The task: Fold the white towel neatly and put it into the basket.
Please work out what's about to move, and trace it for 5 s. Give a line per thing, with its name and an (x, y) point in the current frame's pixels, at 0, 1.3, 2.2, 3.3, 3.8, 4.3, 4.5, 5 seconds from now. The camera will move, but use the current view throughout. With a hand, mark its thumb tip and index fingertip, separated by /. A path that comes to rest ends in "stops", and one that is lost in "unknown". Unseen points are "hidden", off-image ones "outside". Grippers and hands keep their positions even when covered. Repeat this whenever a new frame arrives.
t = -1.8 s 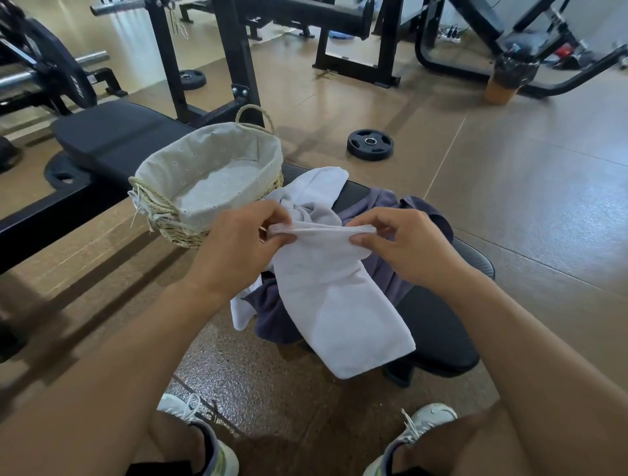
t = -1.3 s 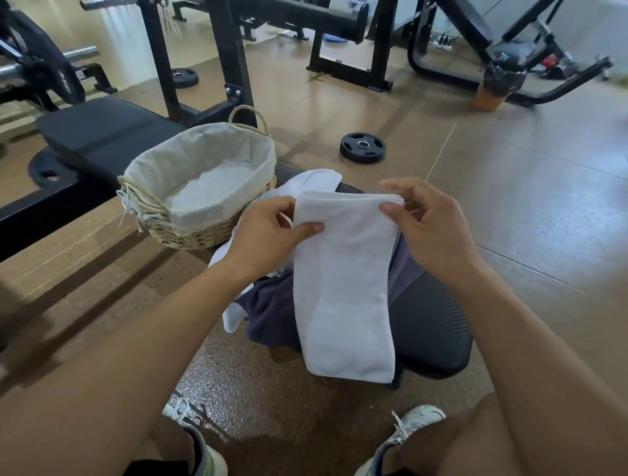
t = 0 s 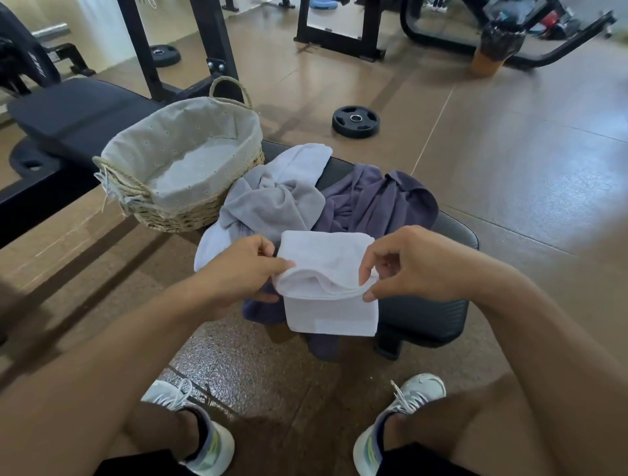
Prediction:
white towel: (329, 280) (328, 284) (345, 272) (339, 285) (336, 274) (331, 253) stops
left hand: (294, 262)/(271, 262) (330, 269)/(306, 195) (341, 279)/(330, 254) (315, 226)/(339, 236) (324, 244)/(328, 238) (307, 245)/(300, 220) (299, 241)/(297, 223) (306, 234)/(300, 219)
right hand: (360, 295)/(361, 284) (346, 279)/(358, 267) (344, 241)/(344, 216) (342, 254)/(328, 227) (360, 271)/(359, 241) (354, 246)/(352, 218) (356, 230)/(352, 215) (350, 244)/(351, 209)

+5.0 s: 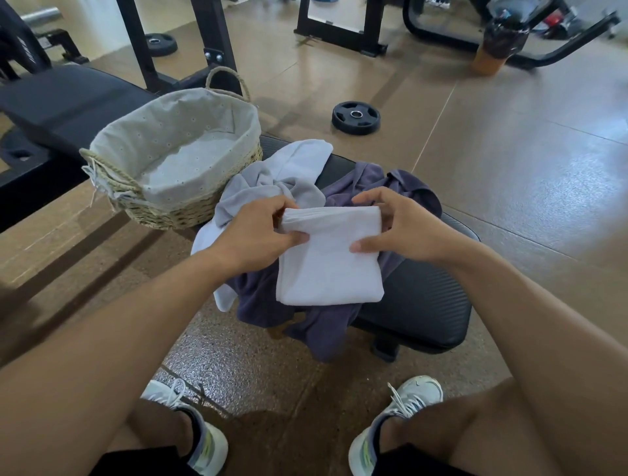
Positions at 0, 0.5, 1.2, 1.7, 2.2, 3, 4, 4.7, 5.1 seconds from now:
white towel: (330, 257) (334, 260) (331, 273) (333, 264) (331, 267) (278, 236) (151, 168) (155, 172) (157, 164)
left hand: (306, 235)/(299, 219) (311, 274)/(310, 221) (314, 280)/(307, 257) (301, 266)/(312, 241) (314, 277)/(315, 242) (262, 206)/(263, 191) (144, 202)/(78, 129) (124, 202)/(70, 128) (158, 155)/(120, 94)
right hand: (352, 247)/(353, 210) (360, 254)/(367, 237) (353, 302)/(341, 248) (352, 284)/(342, 228) (347, 268)/(336, 235) (296, 230)/(287, 206) (165, 169)/(176, 166) (184, 190)/(146, 156) (224, 153)/(203, 124)

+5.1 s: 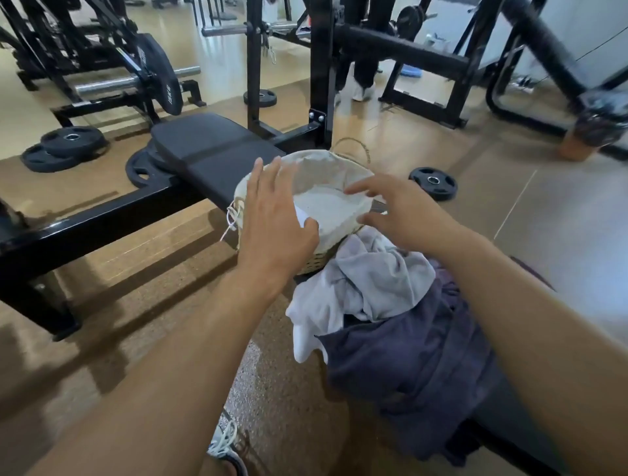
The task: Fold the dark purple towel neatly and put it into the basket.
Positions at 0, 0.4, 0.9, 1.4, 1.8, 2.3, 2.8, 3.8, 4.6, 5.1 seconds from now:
dark purple towel: (422, 358) (422, 358) (422, 358) (441, 344) (469, 346) (490, 344) (479, 340) (435, 349) (452, 341) (433, 345)
light grey towel: (378, 275) (378, 275) (391, 270) (406, 284) (397, 263) (400, 246) stops
left hand: (305, 214)/(290, 160) (390, 287)/(380, 247) (378, 256)/(375, 248) (399, 297)/(415, 253) (409, 311)/(407, 303) (480, 310)/(476, 322) (460, 319)/(450, 324) (431, 286)/(444, 271) (436, 267)/(433, 233) (431, 279)/(416, 245)
right hand: (356, 218)/(344, 190) (438, 306)/(429, 273) (459, 306)/(462, 273) (484, 301)/(483, 294) (535, 260)/(539, 256) (540, 260)/(569, 266) (615, 241)/(618, 246) (441, 314)/(447, 282) (481, 284)/(492, 286) (472, 308)/(455, 274)

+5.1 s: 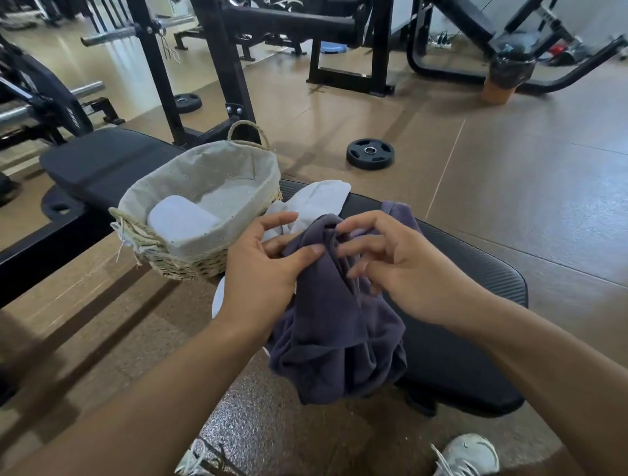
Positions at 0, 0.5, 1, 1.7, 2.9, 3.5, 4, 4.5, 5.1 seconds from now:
dark purple towel: (334, 314) (333, 323) (336, 318) (338, 324) (354, 335) (356, 339) stops
left hand: (321, 249)/(299, 217) (314, 235)/(290, 210) (311, 231)/(299, 210) (324, 245)/(311, 227) (339, 269)/(331, 240) (349, 276)/(341, 248) (349, 287)/(337, 245) (355, 283)/(349, 275) (353, 282)/(347, 274)
right hand: (366, 267)/(340, 238) (346, 252)/(327, 245) (353, 222)/(353, 247) (333, 278)/(341, 254) (348, 266)/(351, 257) (355, 277)/(351, 258) (356, 276)/(354, 277) (359, 284)/(353, 267) (352, 289)/(361, 273)

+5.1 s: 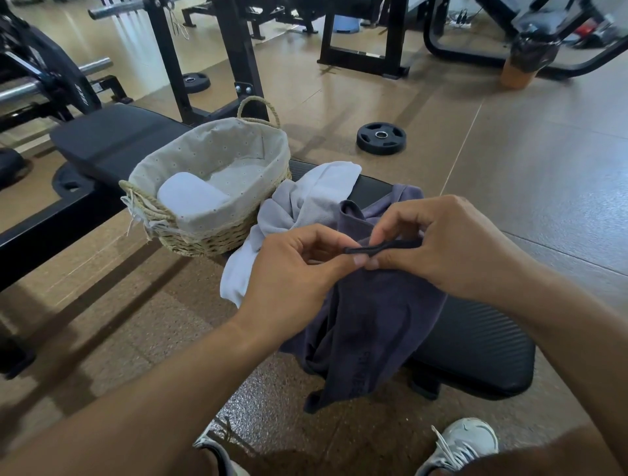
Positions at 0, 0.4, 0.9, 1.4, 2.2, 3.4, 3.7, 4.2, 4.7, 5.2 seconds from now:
dark purple towel: (365, 319) (340, 303) (320, 280) (311, 286) (300, 342) (341, 347) (345, 324) (334, 338) (314, 307) (323, 320)
left hand: (363, 260)/(359, 250) (297, 192)/(291, 189) (238, 181)/(233, 179) (221, 189)/(218, 189) (144, 240)/(130, 238) (381, 251)/(362, 252) (355, 253)/(360, 261) (362, 284)/(346, 281) (286, 226)/(293, 235) (278, 233)/(274, 246)
right hand: (363, 266)/(373, 250) (342, 284)/(400, 258) (420, 251)/(405, 241) (410, 286)/(425, 284) (409, 270)/(421, 268) (364, 283)/(350, 281) (363, 268)/(368, 257) (345, 285)/(352, 275) (366, 289)/(383, 280) (358, 329)/(365, 278)

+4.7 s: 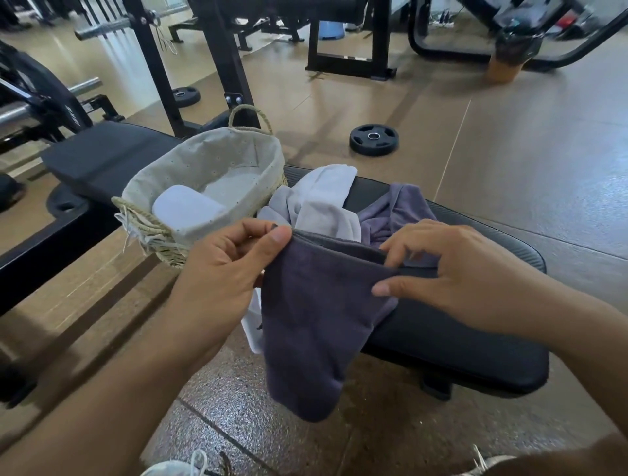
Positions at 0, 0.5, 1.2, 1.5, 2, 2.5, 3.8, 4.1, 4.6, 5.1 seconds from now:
dark purple towel: (319, 314) (329, 328) (271, 432) (303, 433) (360, 351) (355, 303) (361, 293) stops
left hand: (285, 232)/(292, 242) (277, 240)/(274, 254) (313, 370)/(331, 341) (342, 387)/(361, 337) (315, 297)/(306, 250) (265, 231)/(248, 212) (265, 254)/(265, 250) (267, 255)/(267, 246) (266, 255)/(263, 256) (264, 258)/(263, 261)
right hand: (372, 292)/(389, 282) (367, 334)/(370, 280) (338, 378)/(313, 327) (339, 425)/(348, 381) (377, 372)/(420, 338) (422, 314)/(441, 300) (446, 267)/(452, 262) (444, 276)/(452, 271) (442, 272)/(457, 267) (459, 251)/(471, 254)

